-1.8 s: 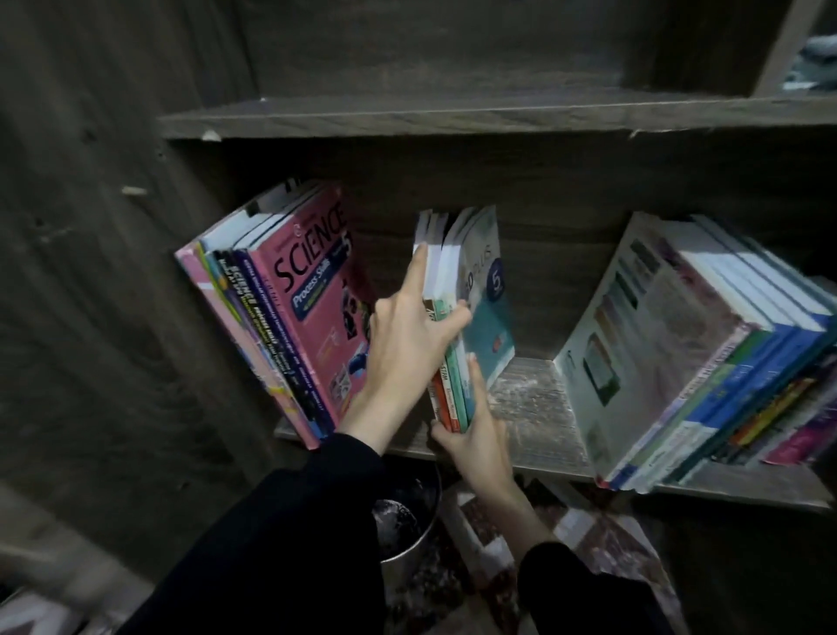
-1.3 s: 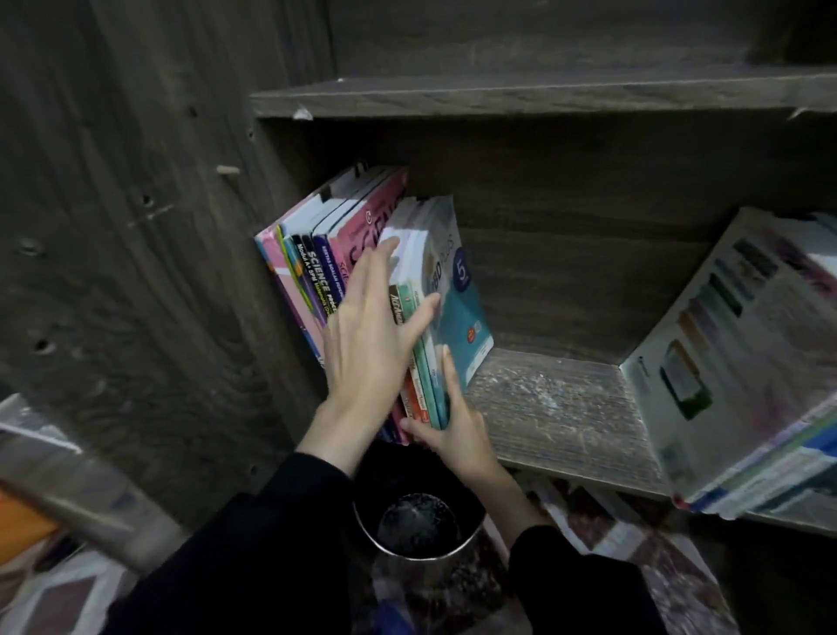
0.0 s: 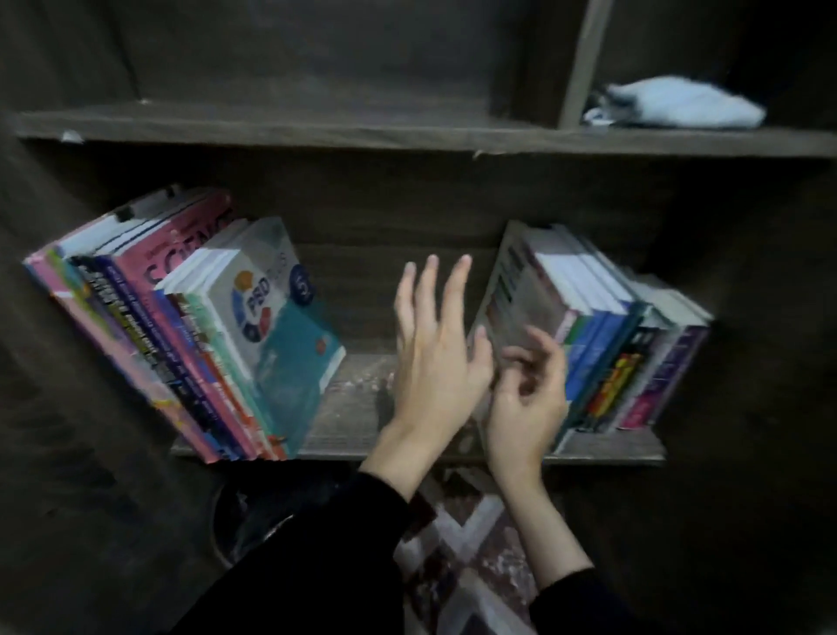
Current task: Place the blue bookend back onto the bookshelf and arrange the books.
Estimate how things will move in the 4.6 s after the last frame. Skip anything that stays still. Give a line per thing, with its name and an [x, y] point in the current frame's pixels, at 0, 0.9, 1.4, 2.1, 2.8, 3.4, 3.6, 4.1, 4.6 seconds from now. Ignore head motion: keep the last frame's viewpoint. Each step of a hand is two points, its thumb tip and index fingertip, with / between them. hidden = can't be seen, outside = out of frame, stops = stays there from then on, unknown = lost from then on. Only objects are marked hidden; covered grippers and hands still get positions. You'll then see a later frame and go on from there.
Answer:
bunch of blue Fokus textbooks: [549, 308] [541, 318] [481, 328] [305, 323] [288, 327] stops
bunch of books with black Hot Tips cover: [602, 327] [602, 327] [602, 327] [602, 327] [602, 327] [602, 327] [602, 327] [404, 395] [440, 354]
bunch of small colourful paperbacks: [628, 367] [628, 367] [628, 367] [628, 367] [628, 367] [628, 367] [628, 367] [628, 367] [503, 354]
thick purple novel with slim grey book: [670, 354] [670, 354] [670, 354] [670, 354] [670, 354] [670, 354] [670, 354] [670, 354] [602, 361]
left hand: [477, 327]/[459, 254] [594, 326]/[569, 252] [518, 317]/[497, 270] [310, 294]/[280, 254] [291, 377]/[242, 254] [330, 399]/[321, 382] [316, 412]/[321, 392] [324, 385]/[364, 383] [406, 319]/[446, 320]
right hand: [513, 367]/[525, 325] [510, 395]/[569, 349] [456, 437]/[502, 378] [278, 432]/[333, 358] [284, 447]/[324, 362] [302, 445]/[316, 388] [313, 450]/[322, 374] [412, 443]/[393, 421] [539, 343]/[564, 319]

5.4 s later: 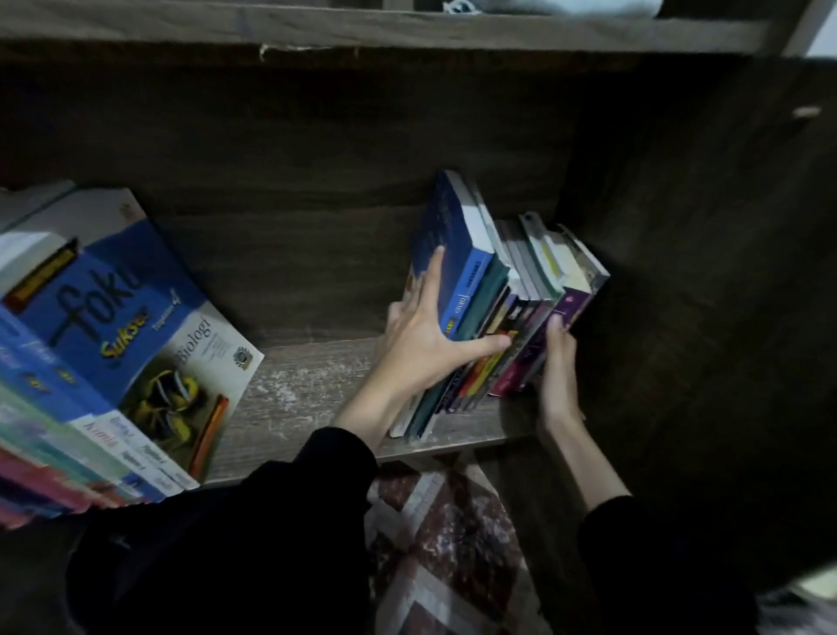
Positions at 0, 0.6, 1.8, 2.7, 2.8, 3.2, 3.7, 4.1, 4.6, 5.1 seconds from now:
bunch of books with black Hot Tips cover: [458, 288] [458, 280] [168, 330] stops
bunch of small colourful paperbacks: [513, 314] [495, 304] [495, 304] [495, 304] [495, 304] [493, 285] [452, 300] [498, 292] [479, 298] [321, 312]
left hand: [515, 335]/[440, 237] [526, 300]/[503, 183] [110, 372]/outside [327, 365]/[299, 291] [415, 335]/[402, 270] [557, 315]/[498, 225] [507, 295]/[461, 233] [549, 313]/[518, 244] [534, 310]/[502, 252] [355, 334]/[319, 273]
right hand: [557, 309]/[545, 316] [417, 410]/[485, 340] [185, 466]/[205, 371] [409, 383]/[387, 365] [486, 374]/[492, 342] [481, 366]/[530, 317] [426, 394]/[481, 320] [465, 377]/[519, 322] [450, 372]/[480, 327] [279, 425]/[341, 343]

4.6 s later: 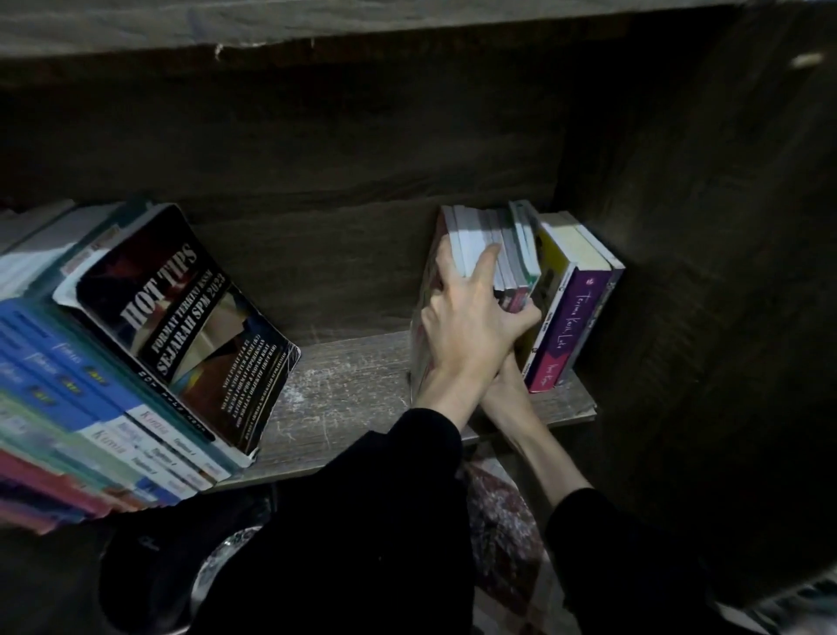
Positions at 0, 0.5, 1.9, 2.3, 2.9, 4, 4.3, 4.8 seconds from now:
bunch of small colourful paperbacks: [477, 288] [317, 312] [247, 332] [235, 338] stops
thin cartoon-cover book: [549, 295] [549, 295] [549, 295] [549, 295] [549, 295] [449, 349] [500, 291] [429, 290]
thick purple novel with slim grey book: [578, 304] [578, 304] [578, 304] [578, 304] hidden [536, 292] [543, 299] [466, 300]
left hand: [531, 296]/[495, 239] [348, 332]/[309, 273] [241, 389]/[161, 301] outside outside [417, 338]/[384, 320] [539, 283]/[505, 251] [459, 311]/[431, 237]
right hand: [449, 365]/[481, 318] [280, 426]/[340, 342] [261, 430]/[313, 336] [173, 469]/[263, 405] [125, 485]/[223, 383] [526, 346]/[594, 301] [510, 364]/[553, 295] [434, 348]/[483, 296]

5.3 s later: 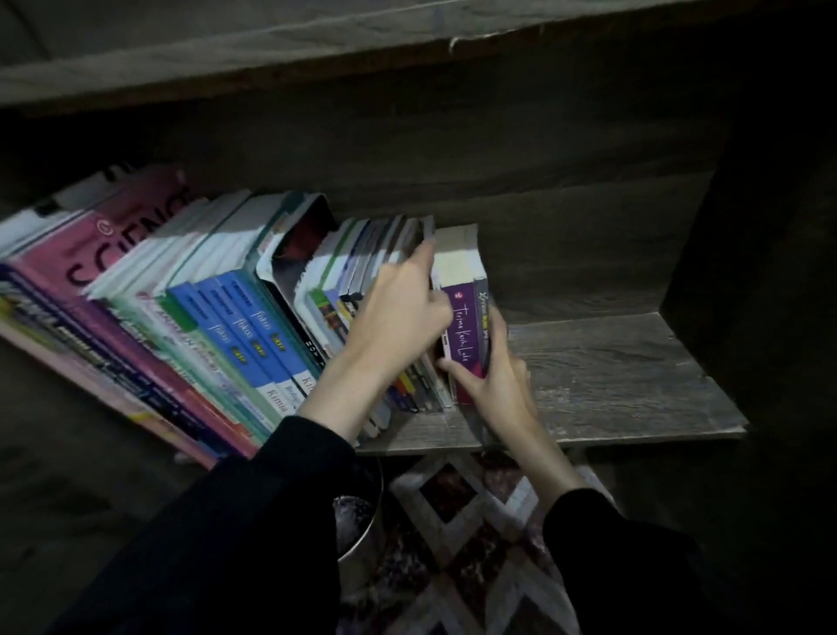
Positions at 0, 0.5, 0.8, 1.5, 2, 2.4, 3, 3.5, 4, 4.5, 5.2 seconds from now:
thin cartoon-cover book: [432, 308] [420, 321] stops
blue bookend: outside outside outside outside outside outside outside [434, 596] [444, 632] [572, 361] [564, 328]
left hand: [434, 281]/[445, 231] [434, 380]/[359, 340] [445, 382]/[360, 338] [378, 432]/[386, 391] outside/[245, 606] [273, 627]/[287, 624] [296, 634]/[297, 633] [379, 616]/[383, 607] [426, 535]/[418, 560] [543, 323]/[527, 259] [474, 303]/[440, 245]
right hand: [441, 358]/[491, 297] [515, 298]/[511, 311] [482, 313]/[478, 315] [486, 357]/[479, 354] [312, 588]/[327, 539] outside/[306, 571] outside outside/[400, 629] [438, 584]/[434, 589] [592, 317]/[586, 323] [576, 290]/[579, 282]

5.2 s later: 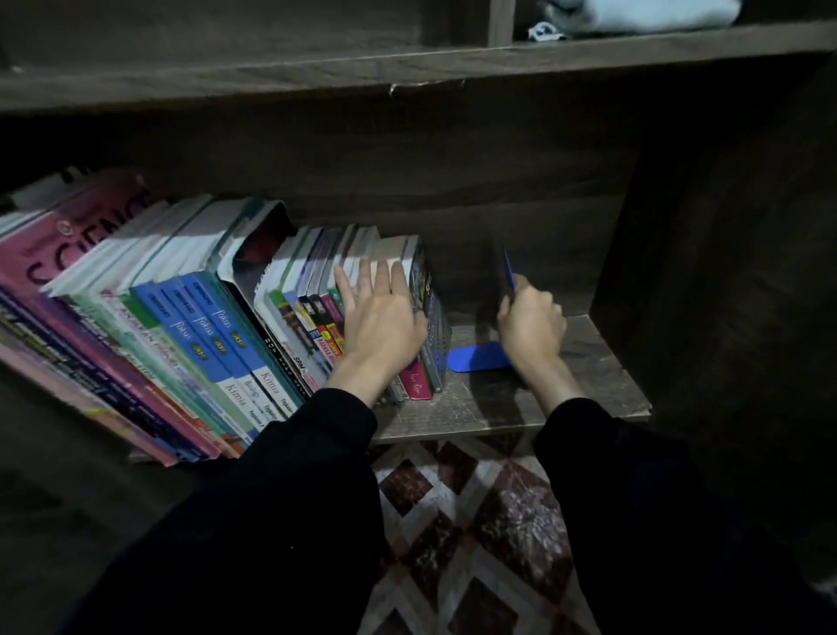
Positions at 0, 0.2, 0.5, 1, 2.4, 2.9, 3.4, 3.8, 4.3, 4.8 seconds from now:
thick purple novel with slim grey book: [412, 314] [412, 314] [412, 314] [422, 312] [384, 326] stops
blue bookend: [504, 327] [513, 333] [516, 332] [498, 335] [394, 351] stops
left hand: [421, 304]/[392, 251] [426, 307]/[406, 250] [439, 301]/[415, 249] [434, 293]/[417, 253] [240, 399]/[137, 421] [211, 398]/[132, 402] [175, 414]/[87, 410] [168, 417]/[99, 419] [179, 399]/[101, 396] [410, 358]/[305, 317]
right hand: [510, 293]/[514, 287] [515, 292]/[513, 290] [498, 291]/[529, 239] [495, 311]/[499, 259] [295, 424]/[317, 401] [269, 421]/[289, 399] [244, 461]/[333, 382] [230, 439]/[320, 388] [260, 437]/[305, 387] [470, 307]/[440, 321]

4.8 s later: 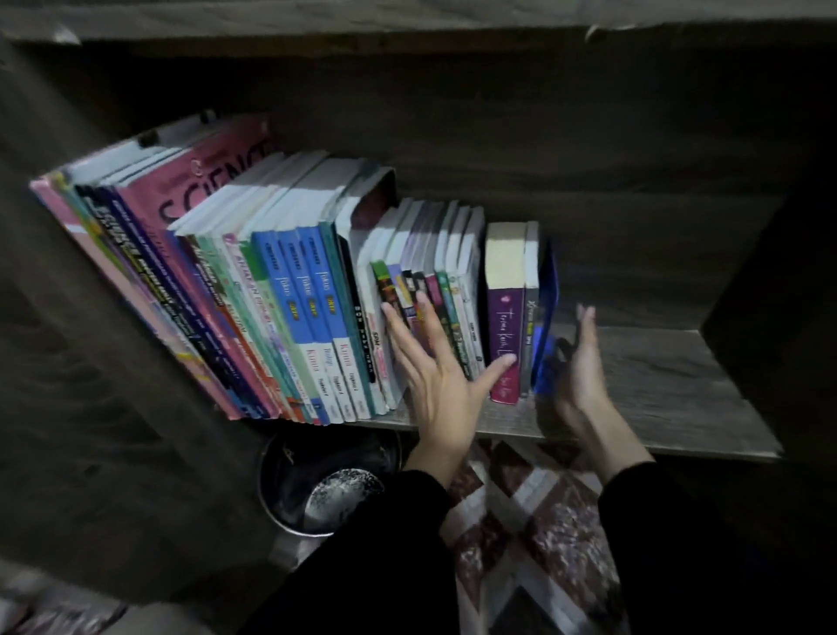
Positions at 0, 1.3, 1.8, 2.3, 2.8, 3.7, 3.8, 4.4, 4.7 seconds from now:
blue bookend: [547, 325] [547, 325] [547, 325] [547, 325] [547, 325] [520, 336] [519, 345] [515, 340] [518, 328]
left hand: [517, 351]/[412, 292] [365, 381]/[247, 348] [329, 364]/[222, 344] [281, 342]/[195, 352] [414, 374]/[411, 332] [471, 365]/[424, 301] [473, 338]/[446, 276] [489, 336]/[477, 231] [486, 338]/[471, 236]
right hand: [586, 304]/[543, 315] [389, 403]/[381, 404] [367, 389]/[369, 402] [368, 399]/[366, 403] [431, 403]/[441, 379] [475, 384]/[498, 349] [521, 339]/[531, 315] [512, 266]/[483, 276] [471, 394]/[512, 312]

